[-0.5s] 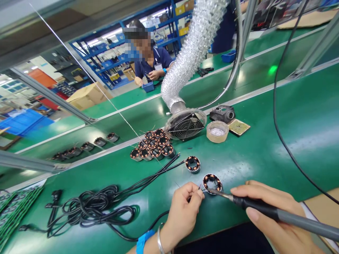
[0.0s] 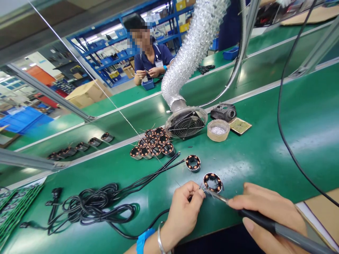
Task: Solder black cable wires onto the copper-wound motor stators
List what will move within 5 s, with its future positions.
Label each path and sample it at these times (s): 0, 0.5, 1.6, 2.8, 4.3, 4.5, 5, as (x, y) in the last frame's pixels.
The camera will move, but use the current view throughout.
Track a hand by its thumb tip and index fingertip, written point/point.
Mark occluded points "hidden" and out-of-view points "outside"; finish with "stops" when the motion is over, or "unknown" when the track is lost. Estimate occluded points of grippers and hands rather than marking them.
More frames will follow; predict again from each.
soldering iron: (256, 217) (262, 218) (253, 159) (213, 184) (223, 170) (207, 170) (220, 177)
copper-wound motor stator: (193, 163) (193, 163) (193, 163) (193, 163) (193, 163) (200, 171) (210, 178)
thin solder wire: (122, 114) (123, 114) (122, 114) (135, 114) (120, 117) (133, 108) (132, 108)
left hand: (202, 189)/(200, 200) (203, 189)/(201, 201) (200, 186)/(199, 198) (199, 189)/(202, 193) (185, 162)/(188, 164) (190, 170)/(192, 175) (195, 178)/(192, 184)
right hand: (245, 211)/(234, 209) (250, 212)/(238, 207) (235, 150)/(231, 141) (207, 187)/(198, 183) (210, 177)/(205, 170) (203, 175)/(194, 169) (212, 184)/(205, 174)

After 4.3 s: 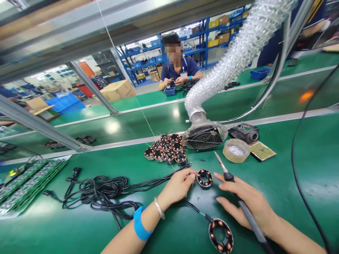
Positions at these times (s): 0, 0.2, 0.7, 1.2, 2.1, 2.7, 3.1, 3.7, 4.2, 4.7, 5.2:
soldering iron: (237, 195) (219, 190) (233, 201) (228, 197) (229, 198) (232, 195) (234, 196) (243, 188) (232, 182) (228, 185) (213, 192)
copper-wound motor stator: (204, 179) (211, 188) (220, 198) (217, 190) (217, 191) (220, 191) (220, 191) (219, 189) (218, 186) (222, 188) hidden
black power cable: (101, 188) (101, 188) (101, 188) (101, 188) (101, 188) (32, 157) (125, 189) (119, 185) stops
thin solder wire: (145, 118) (158, 112) (157, 112) (155, 111) (162, 114) hidden hidden (171, 113) (162, 110) (163, 111) (171, 115)
left hand: (196, 174)/(198, 177) (200, 184)/(200, 189) (204, 194)/(199, 199) (211, 195)/(202, 194) (214, 196)/(211, 209) outside/(5, 152) (179, 181)/(173, 181) (210, 193)/(205, 198) (207, 183)/(204, 197) (206, 177)/(207, 189) (202, 185)/(201, 191)
right hand: (222, 198)/(218, 189) (213, 194)/(206, 184) (222, 207)/(216, 193) (217, 197)/(213, 185) (218, 197)/(214, 186) (218, 200)/(216, 184) (220, 200)/(218, 183) (224, 190)/(224, 181) (214, 185)/(214, 178) (212, 183)/(211, 178) (203, 187)/(195, 182)

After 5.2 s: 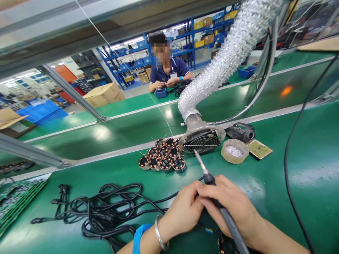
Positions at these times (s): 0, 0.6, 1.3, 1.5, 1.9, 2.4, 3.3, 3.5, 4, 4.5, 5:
soldering iron: (220, 205) (228, 197) (252, 200) (261, 200) (260, 201) (251, 213) (257, 210) (249, 200) (236, 204) (233, 205) (235, 200)
black power cable: (111, 203) (114, 201) (116, 200) (116, 200) (117, 199) (118, 199) stops
thin solder wire: (165, 120) (139, 123) (152, 121) (152, 123) (153, 122) (154, 124) (154, 124) (155, 124) (152, 125) stops
left hand: (206, 194)/(205, 201) (209, 189)/(204, 197) (205, 186)/(205, 190) (206, 186)/(205, 191) (206, 186)/(205, 191) (207, 186)/(206, 192) (209, 186)/(206, 192) (212, 187)/(206, 195) (214, 187)/(207, 198) (213, 188)/(206, 200) (207, 187)/(205, 198)
right hand: (208, 199)/(199, 196) (217, 191)/(205, 185) (239, 193)/(231, 178) (248, 195)/(242, 191) (244, 194)/(240, 191) (240, 208)/(231, 200) (245, 205)/(236, 193) (232, 192)/(224, 180) (222, 194)/(211, 191) (221, 193)/(211, 190) (221, 189)/(212, 185)

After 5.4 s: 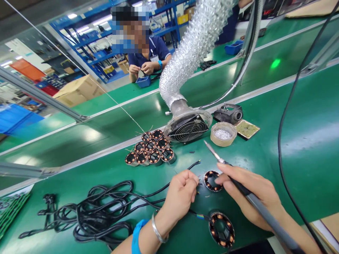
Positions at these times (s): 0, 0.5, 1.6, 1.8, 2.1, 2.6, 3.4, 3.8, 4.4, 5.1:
soldering iron: (244, 190) (257, 193) (259, 210) (257, 208) (259, 209) (225, 195) (228, 202) (231, 193) (258, 205) (264, 211)
thin solder wire: (130, 116) (132, 116) (133, 116) (134, 116) (134, 116) (123, 117) (123, 117) (123, 117) (127, 115) (127, 116)
left hand: (197, 178)/(197, 185) (198, 178)/(198, 186) (200, 177)/(197, 187) (201, 178)/(197, 187) (200, 178)/(198, 186) (203, 181)/(198, 195) (206, 181)/(197, 192) stops
right hand: (226, 182)/(216, 169) (238, 188)/(230, 183) (246, 204)/(231, 193) (243, 203)/(228, 192) (246, 202)/(230, 190) (212, 185)/(202, 185) (215, 191)/(206, 187) (214, 184)/(209, 181) (243, 199)/(232, 184) (248, 204)/(239, 199)

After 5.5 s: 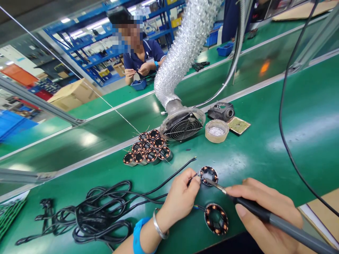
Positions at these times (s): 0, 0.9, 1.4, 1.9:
soldering iron: (253, 209) (243, 164) (220, 180) (219, 183)
black power cable: (102, 205) (101, 206) (104, 205) (110, 201)
right hand: (239, 202)/(228, 194) (231, 156)/(227, 146) (209, 177)/(203, 172) (207, 177)/(201, 175)

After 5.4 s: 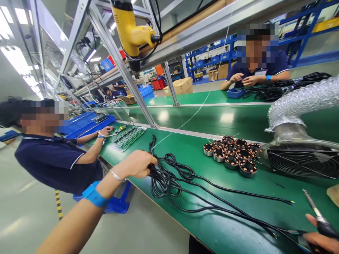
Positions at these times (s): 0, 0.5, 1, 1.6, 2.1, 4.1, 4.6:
soldering iron: hidden (249, 157) (239, 133) (232, 115) outside hidden hidden
copper-wound motor stator: hidden (237, 167) (234, 140) (231, 121) (206, 117) stops
copper-wound motor stator: hidden (239, 157) (237, 135) (235, 117) (211, 115) stops
black power cable: (156, 176) (163, 98) (187, 111) stops
black power cable: (158, 173) (168, 96) (192, 109) stops
thin solder wire: (196, 113) (192, 113) (190, 113) (183, 122) (218, 123) stops
left hand: (148, 168)/(154, 169) (157, 103)/(155, 100) (178, 124)/(176, 123) (174, 138)/(176, 144) (248, 162)/(235, 159) unknown

